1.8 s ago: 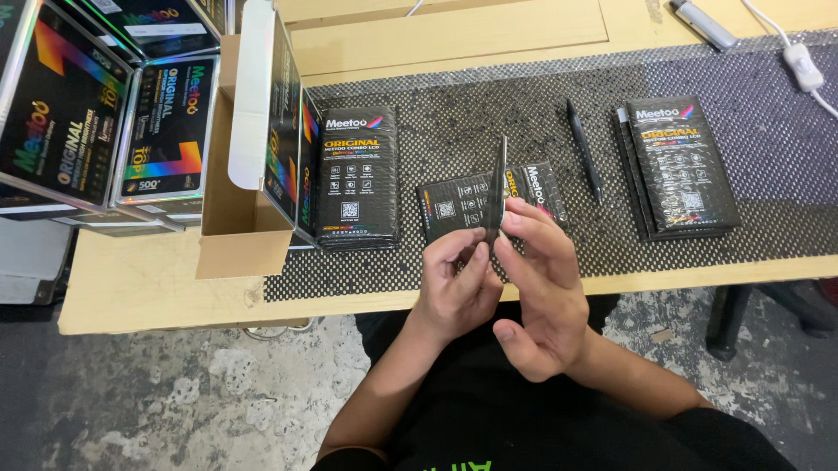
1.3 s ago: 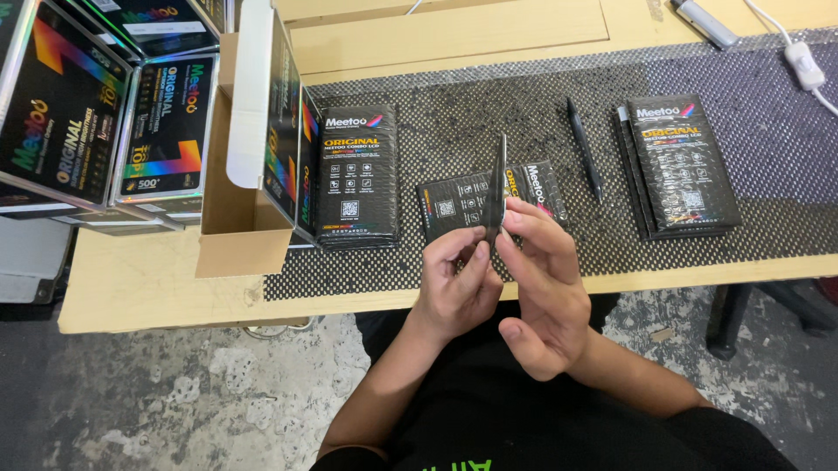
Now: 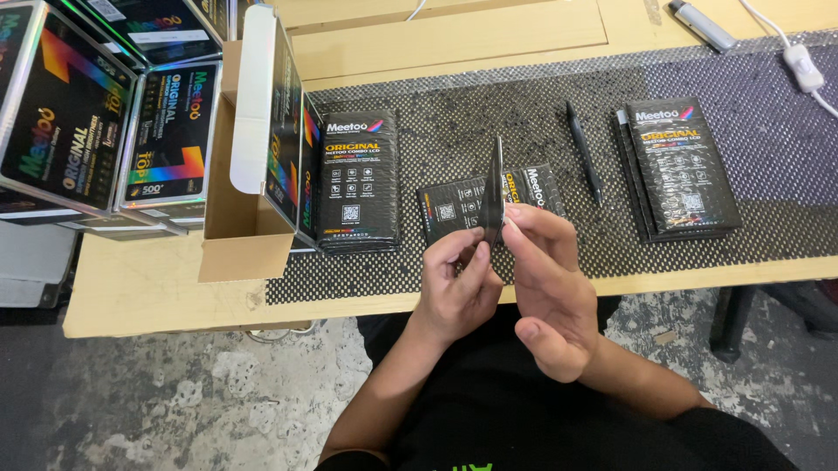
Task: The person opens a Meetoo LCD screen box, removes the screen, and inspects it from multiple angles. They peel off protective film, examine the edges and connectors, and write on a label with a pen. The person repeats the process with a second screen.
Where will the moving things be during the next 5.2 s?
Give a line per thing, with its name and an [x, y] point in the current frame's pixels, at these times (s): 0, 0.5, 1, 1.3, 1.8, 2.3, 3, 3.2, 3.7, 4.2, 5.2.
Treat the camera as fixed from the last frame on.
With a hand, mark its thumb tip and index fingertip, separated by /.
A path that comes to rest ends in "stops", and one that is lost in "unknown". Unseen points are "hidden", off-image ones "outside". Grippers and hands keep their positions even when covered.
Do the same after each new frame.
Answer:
black phone LCD screen: [495, 196] [493, 196] [494, 196] [495, 197] [496, 198] [503, 198] [511, 210] [503, 209] [478, 210] [442, 192] [520, 174]
left hand: [484, 266]/[491, 251] [486, 265]/[493, 249] [485, 266]/[494, 250] [485, 268]/[496, 254] [486, 269]/[498, 255] [484, 265]/[492, 252] [490, 271]/[495, 246] [489, 275]/[487, 240] [481, 274]/[455, 228] [463, 246]/[449, 222] [485, 264]/[490, 246]
right hand: [522, 337]/[517, 238] [523, 337]/[512, 238] [539, 328]/[524, 225] [542, 328]/[525, 227] [546, 333]/[509, 252] [512, 251]/[510, 202] [603, 206]/[606, 202] [546, 199]/[576, 220] [518, 191]/[512, 166] [484, 261]/[458, 205] [541, 193]/[530, 175]

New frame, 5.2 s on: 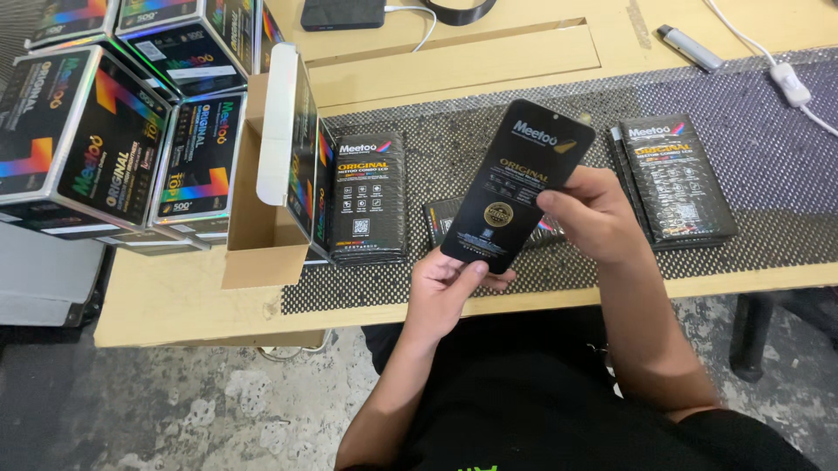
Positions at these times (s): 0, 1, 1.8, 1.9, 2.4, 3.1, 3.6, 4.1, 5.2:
black phone LCD screen: [517, 186] [533, 194] [516, 172] [519, 174] [507, 169] [500, 200] [507, 197] [511, 204] [510, 207]
clear printed protective film: [517, 186] [533, 194] [494, 223] [493, 240] [518, 289] [502, 234] [508, 229] [521, 237] [526, 249]
left hand: [487, 272]/[492, 255] [498, 273]/[514, 267] [486, 271]/[490, 252] [479, 274]/[481, 262] [481, 264]/[487, 250] [451, 267]/[464, 251] [466, 272]/[464, 244] [459, 266]/[443, 223] [452, 269]/[431, 230]
right hand: [539, 203]/[527, 186] [609, 142]/[617, 150] [496, 277]/[500, 274] [500, 303]/[499, 301] [582, 355]/[576, 345] [604, 203]/[602, 205] [609, 213]/[605, 215] [614, 235]/[609, 236] [620, 240]/[614, 245]

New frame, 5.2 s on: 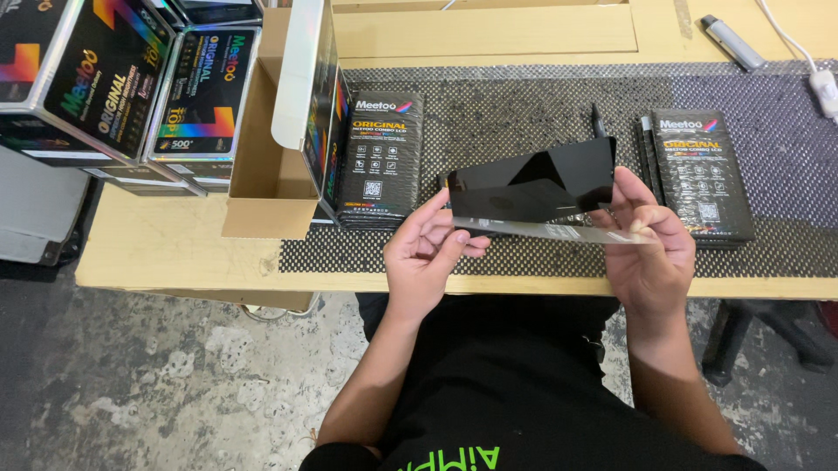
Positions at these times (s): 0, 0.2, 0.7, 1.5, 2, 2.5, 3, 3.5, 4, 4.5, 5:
black phone LCD screen: [533, 186] [533, 186] [528, 189] [531, 191] [532, 192] [525, 193] [525, 193] [528, 200] stops
clear printed protective film: [543, 232] [548, 236] [536, 255] [531, 256] [530, 256] [530, 250] [533, 242] [528, 200] stops
left hand: [464, 244]/[447, 200] [463, 242]/[445, 199] [452, 238]/[436, 200] [451, 234]/[438, 197] [452, 232]/[439, 198] [447, 235]/[434, 201] [449, 235]/[435, 201] [450, 238]/[440, 201] [447, 235]/[436, 199] stops
right hand: [641, 233]/[633, 237] [642, 237]/[632, 241] [629, 255]/[624, 258] [632, 265]/[626, 264] [631, 263]/[625, 262] [624, 255]/[617, 257] [622, 248]/[618, 249] [650, 235]/[634, 244] [643, 231]/[641, 233] [633, 240]/[634, 239] [635, 232]/[634, 232]

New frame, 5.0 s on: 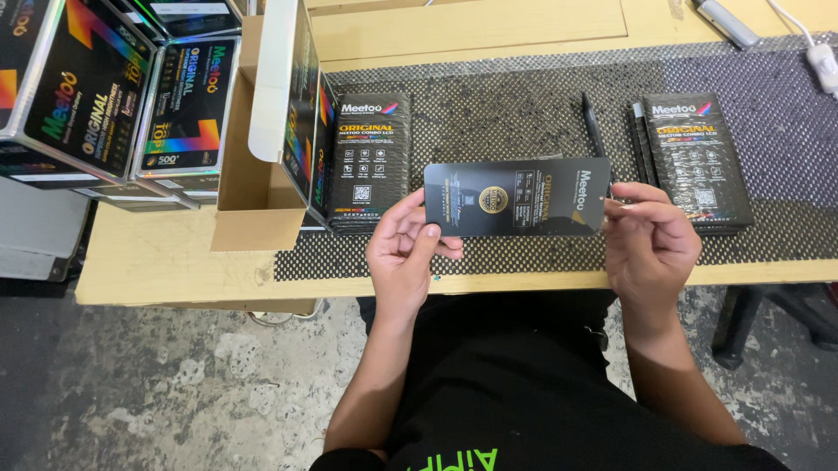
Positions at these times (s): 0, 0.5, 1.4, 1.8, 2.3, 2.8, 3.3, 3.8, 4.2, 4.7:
black phone LCD screen: [516, 198] [517, 200] [521, 217] [521, 228] [528, 241] [562, 215] [552, 192] [536, 199] [528, 200] [536, 220]
clear printed protective film: [516, 198] [517, 200] [521, 215] [521, 226] [528, 236] [559, 200] [553, 159] [537, 167] [529, 172] [541, 181]
left hand: [436, 234]/[423, 199] [434, 233]/[423, 198] [436, 238]/[429, 206] [446, 241]/[440, 207] [452, 235]/[459, 218] [474, 219]/[474, 205] [449, 178]/[454, 186] [434, 177]/[437, 181] [426, 184]/[429, 177] [448, 211]/[452, 213]
right hand: [630, 221]/[628, 221] [604, 234]/[609, 230] [611, 255]/[605, 251] [616, 242]/[606, 250] [620, 228]/[611, 238] [674, 179]/[668, 188] [683, 139]/[679, 141] [667, 148]/[667, 147] [657, 148]/[660, 153] [663, 128]/[657, 135]

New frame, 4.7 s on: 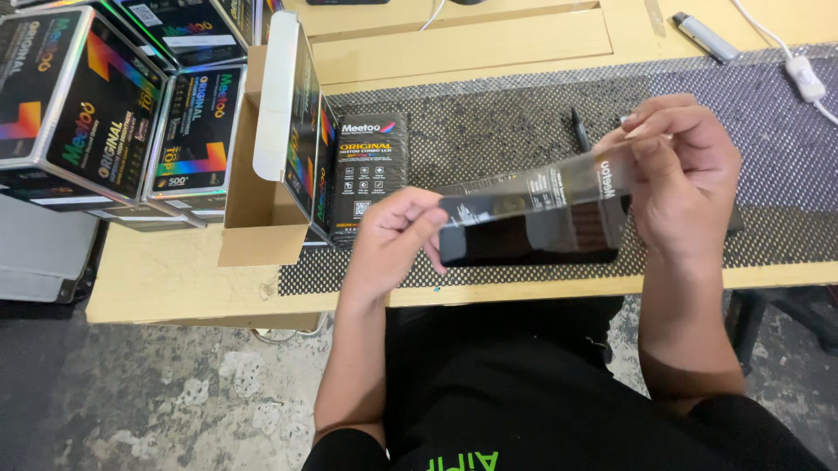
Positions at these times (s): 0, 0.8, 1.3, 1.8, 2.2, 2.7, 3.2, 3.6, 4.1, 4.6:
black phone LCD screen: [530, 228] [553, 220] [505, 156] [502, 162] [512, 168] [476, 157] [501, 178] [497, 188] [485, 196] [485, 200]
clear printed protective film: [534, 191] [553, 220] [505, 153] [486, 233] [512, 168] [476, 157] [501, 178] [497, 188] [485, 196] [485, 200]
left hand: [446, 222]/[451, 223] [461, 215]/[470, 218] [473, 233]/[465, 226] [466, 247]/[456, 236] [475, 252]/[467, 239] [464, 244]/[444, 230] [491, 261]/[468, 236] [491, 260]/[479, 221] [475, 243]/[473, 218] [456, 237]/[464, 226]
right hand: [647, 138]/[641, 144] [688, 244]/[692, 253] [522, 299]/[504, 239] [493, 272]/[493, 268] [564, 199]/[554, 128] [499, 238]/[502, 186] [502, 244]/[495, 230] [501, 241]/[495, 214] [488, 252]/[482, 230] [482, 253]/[477, 231]

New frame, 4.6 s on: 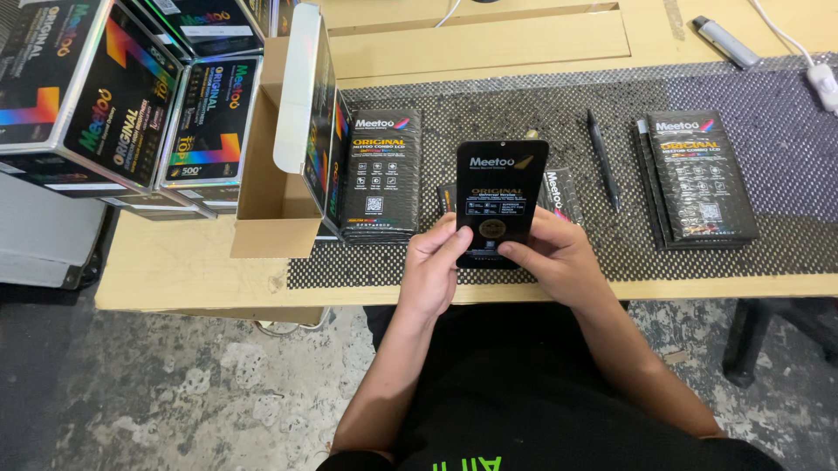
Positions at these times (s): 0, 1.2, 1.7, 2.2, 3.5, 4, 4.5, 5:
black phone LCD screen: [499, 203] [488, 203] [486, 206] [483, 209] [485, 210] [486, 211] [493, 205] [521, 174]
clear printed protective film: [499, 203] [488, 203] [486, 206] [483, 209] [485, 210] [486, 211] [493, 205] [521, 174]
left hand: [468, 239]/[477, 228] [452, 232]/[467, 210] [457, 228]/[470, 209] [473, 236]/[477, 209] [438, 227]/[475, 208] [459, 236]/[465, 216] [457, 238]/[471, 206] [524, 258]/[514, 192]
right hand: [495, 256]/[490, 234] [495, 257]/[491, 241] [492, 256]/[490, 243] [490, 261]/[487, 245] [496, 262]/[492, 247] [500, 260]/[496, 247] [498, 256]/[495, 237] [513, 243]/[520, 203]

